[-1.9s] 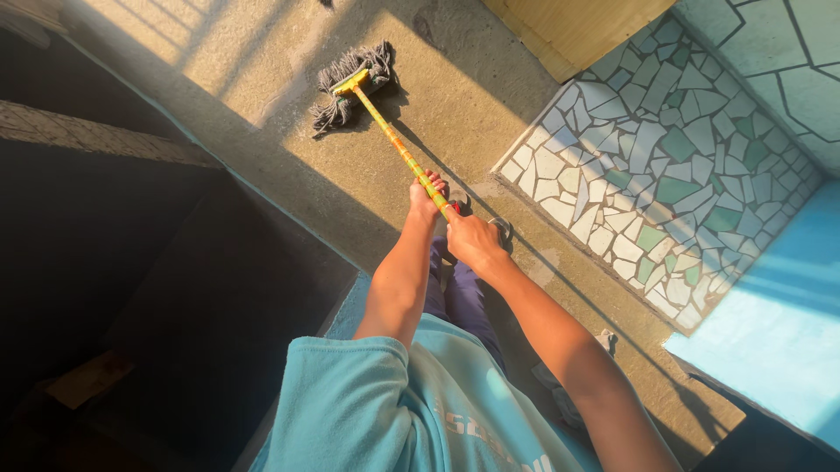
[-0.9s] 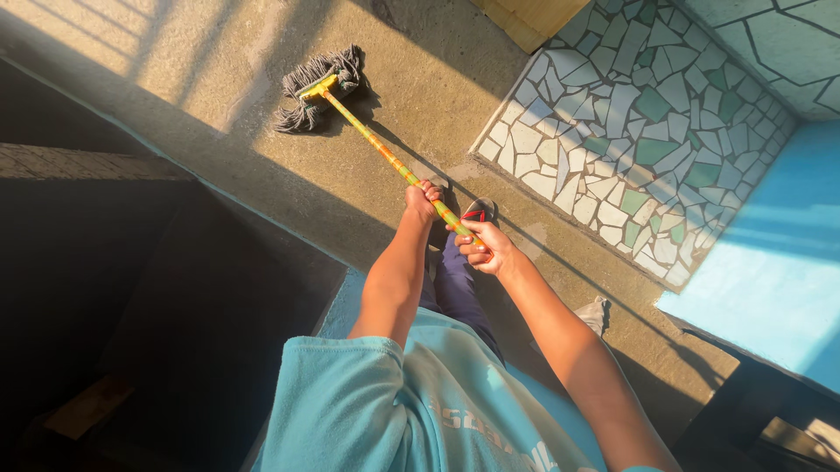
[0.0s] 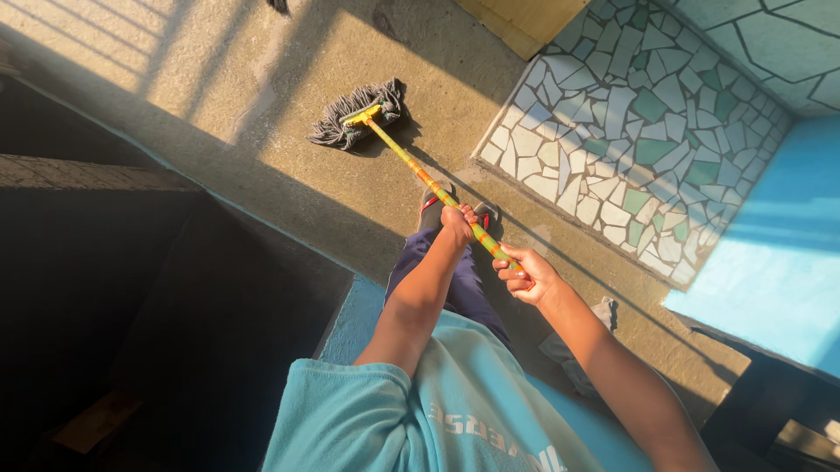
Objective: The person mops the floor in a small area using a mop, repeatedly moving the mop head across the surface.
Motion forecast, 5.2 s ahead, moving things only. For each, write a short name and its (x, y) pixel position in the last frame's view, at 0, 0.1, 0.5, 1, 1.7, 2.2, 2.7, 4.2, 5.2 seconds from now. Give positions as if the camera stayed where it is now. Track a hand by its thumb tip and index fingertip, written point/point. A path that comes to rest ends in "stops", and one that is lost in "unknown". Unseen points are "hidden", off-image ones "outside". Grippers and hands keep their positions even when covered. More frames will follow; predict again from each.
string mop with yellow handle: (406, 157) (396, 153) (367, 136) (443, 161) (443, 124) (505, 167) (492, 85) (387, 157) (407, 162)
left hand: (456, 202)/(460, 202) (447, 195)/(452, 197) (394, 171)/(409, 178) (467, 198)/(489, 202) (454, 164)/(475, 173) (520, 214)/(536, 224) (491, 129)/(505, 145) (418, 182)/(434, 190) (440, 172)/(454, 179)
right hand: (502, 244)/(503, 253) (493, 240)/(490, 247) (437, 224)/(428, 226) (521, 251)/(519, 261) (494, 220)/(487, 223) (561, 279)/(560, 294) (520, 190)/(514, 198) (469, 229)/(467, 232) (499, 223)/(493, 227)

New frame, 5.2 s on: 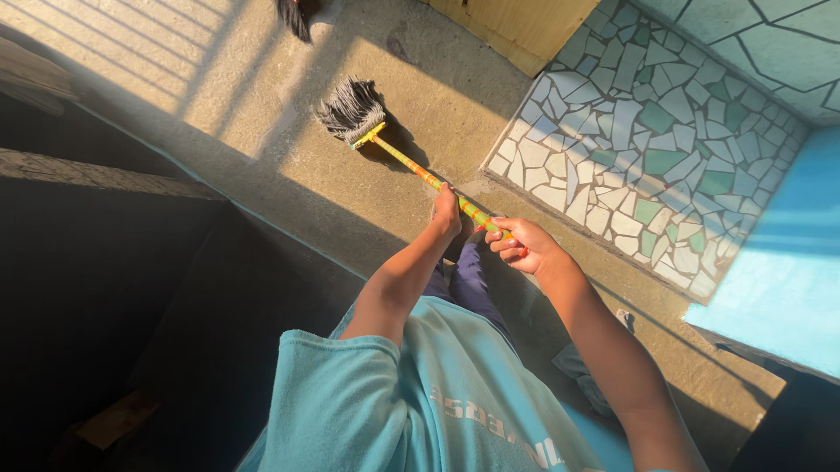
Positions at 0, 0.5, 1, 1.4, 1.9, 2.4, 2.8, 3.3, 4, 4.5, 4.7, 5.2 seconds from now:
string mop with yellow handle: (408, 161) (376, 143) (348, 148) (410, 182) (420, 160) (439, 172) (472, 191) (423, 153) (418, 169) (382, 163) (355, 158) (445, 196)
left hand: (443, 174)/(457, 181) (417, 168)/(430, 173) (399, 178)/(379, 175) (462, 216)/(449, 212) (456, 200)/(451, 194) (479, 208)/(475, 207) (528, 237)/(524, 245) (475, 200)/(474, 206) (464, 184)/(475, 187) (429, 194)/(425, 190) (397, 189)/(385, 184) (502, 220)/(507, 225)
right hand: (493, 219)/(488, 224) (463, 208)/(463, 215) (429, 212)/(426, 212) (503, 257)/(493, 258) (487, 251)/(483, 242) (511, 254)/(509, 242) (574, 279)/(571, 264) (517, 243)/(515, 229) (512, 247)/(509, 231) (474, 242)/(468, 226) (422, 225)/(422, 216) (556, 255)/(543, 239)

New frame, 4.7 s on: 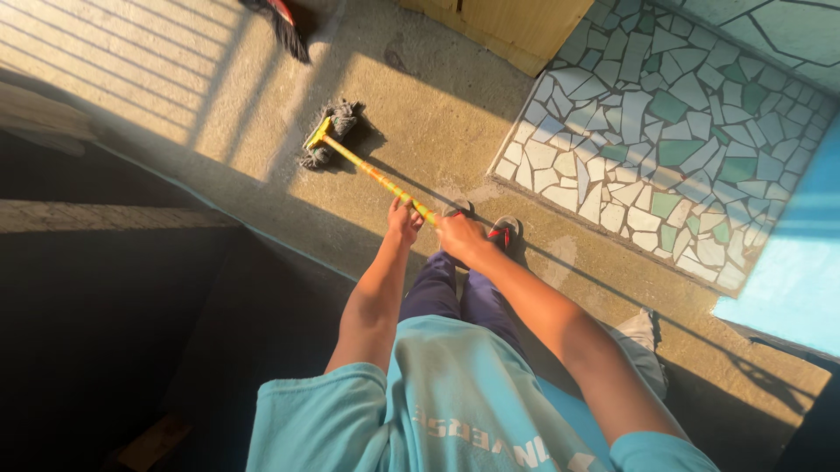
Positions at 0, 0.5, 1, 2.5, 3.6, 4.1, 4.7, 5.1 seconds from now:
string mop with yellow handle: (367, 168) (459, 201) (432, 187) (388, 187) (462, 191) (364, 184) (425, 189) (416, 185)
left hand: (411, 196)/(398, 191) (518, 221)/(522, 225) (476, 214)/(479, 220) (427, 206)/(429, 211) (520, 204)/(517, 216) (409, 195)/(416, 205) (498, 206)/(499, 216) (483, 208)/(484, 217)
right hand: (438, 231)/(437, 222) (576, 256)/(561, 240) (508, 255)/(502, 242) (463, 248)/(462, 229) (581, 263)/(577, 244) (448, 251)/(444, 233) (553, 265)/(550, 244) (532, 261)/(531, 240)

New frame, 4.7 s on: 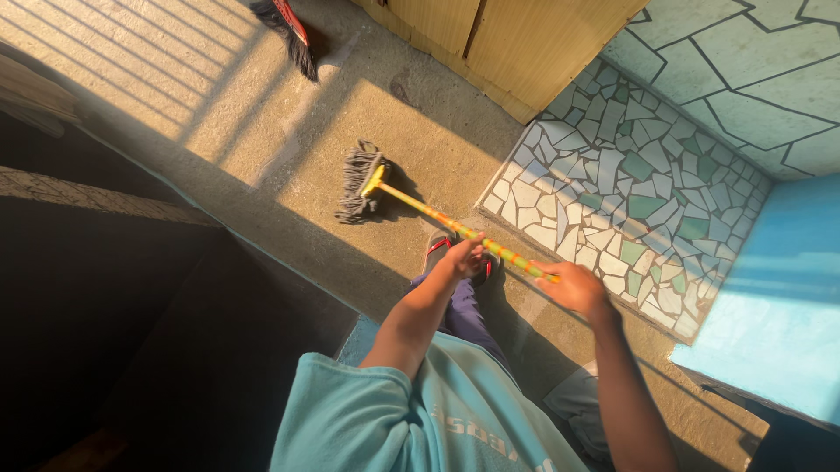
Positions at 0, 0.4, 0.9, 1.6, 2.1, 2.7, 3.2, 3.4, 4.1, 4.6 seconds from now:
string mop with yellow handle: (420, 206) (410, 202) (336, 215) (453, 209) (399, 195) (362, 208) (467, 235) (464, 226) (346, 211) (339, 218)
left hand: (486, 230)/(486, 240) (472, 230)/(472, 239) (386, 232)/(391, 243) (509, 233)/(507, 243) (446, 216)/(450, 226) (404, 225)/(410, 232) (528, 260)/(528, 272) (535, 259)/(532, 268) (397, 225)/(406, 231) (392, 226)/(405, 227)
right hand: (538, 284)/(536, 265) (518, 281)/(517, 262) (424, 280)/(419, 260) (564, 283)/(564, 264) (488, 266)/(487, 246) (448, 277)/(442, 254) (585, 323)/(582, 302) (606, 320)/(600, 299) (444, 273)/(439, 251) (455, 279)/(449, 256)

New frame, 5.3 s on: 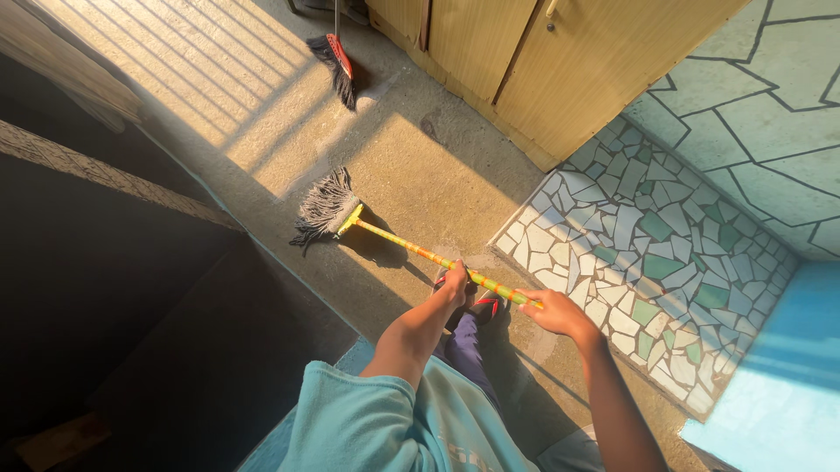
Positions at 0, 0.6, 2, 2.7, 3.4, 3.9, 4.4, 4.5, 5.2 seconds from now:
string mop with yellow handle: (404, 243) (361, 245) (471, 297) (384, 253) (352, 273) (375, 263) (350, 270) (344, 267) (364, 251)
left hand: (461, 254)/(476, 267) (411, 256)/(422, 260) (524, 318)/(507, 310) (449, 269)/(448, 268) (407, 270)/(411, 280) (436, 260)/(437, 273) (390, 274)/(394, 269) (385, 271)/(387, 266) (410, 267)/(397, 267)
right hand: (522, 310)/(517, 291) (464, 308)/(458, 290) (580, 391)/(576, 366) (510, 346)/(503, 322) (436, 321)/(435, 303) (471, 310)/(467, 293) (422, 318)/(425, 306) (419, 315)/(422, 304) (444, 313)/(442, 299)

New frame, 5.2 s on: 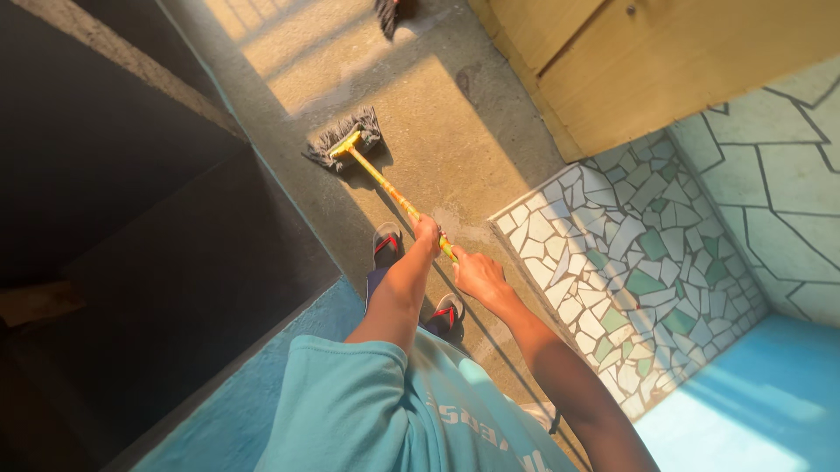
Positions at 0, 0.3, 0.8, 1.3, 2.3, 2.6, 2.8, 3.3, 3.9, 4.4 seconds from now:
string mop with yellow handle: (385, 184) (407, 188) (366, 164) (384, 193) (449, 253) (402, 207) (394, 198) (471, 224) (470, 225) (365, 176)
left hand: (423, 214)/(408, 210) (442, 219)/(428, 215) (394, 187)/(378, 183) (415, 215)/(399, 209) (475, 272)/(456, 264) (434, 257)/(414, 230) (437, 250)/(409, 214) (517, 273)/(509, 249) (508, 267)/(514, 258) (408, 234)/(413, 221)
right hand: (455, 268)/(455, 253) (477, 273)/(478, 257) (426, 243)/(425, 226) (455, 276)/(453, 258) (519, 338)/(520, 322) (463, 282)/(465, 258) (453, 271)/(457, 248) (543, 316)/(547, 299) (564, 323)/(566, 303) (431, 274)/(436, 250)

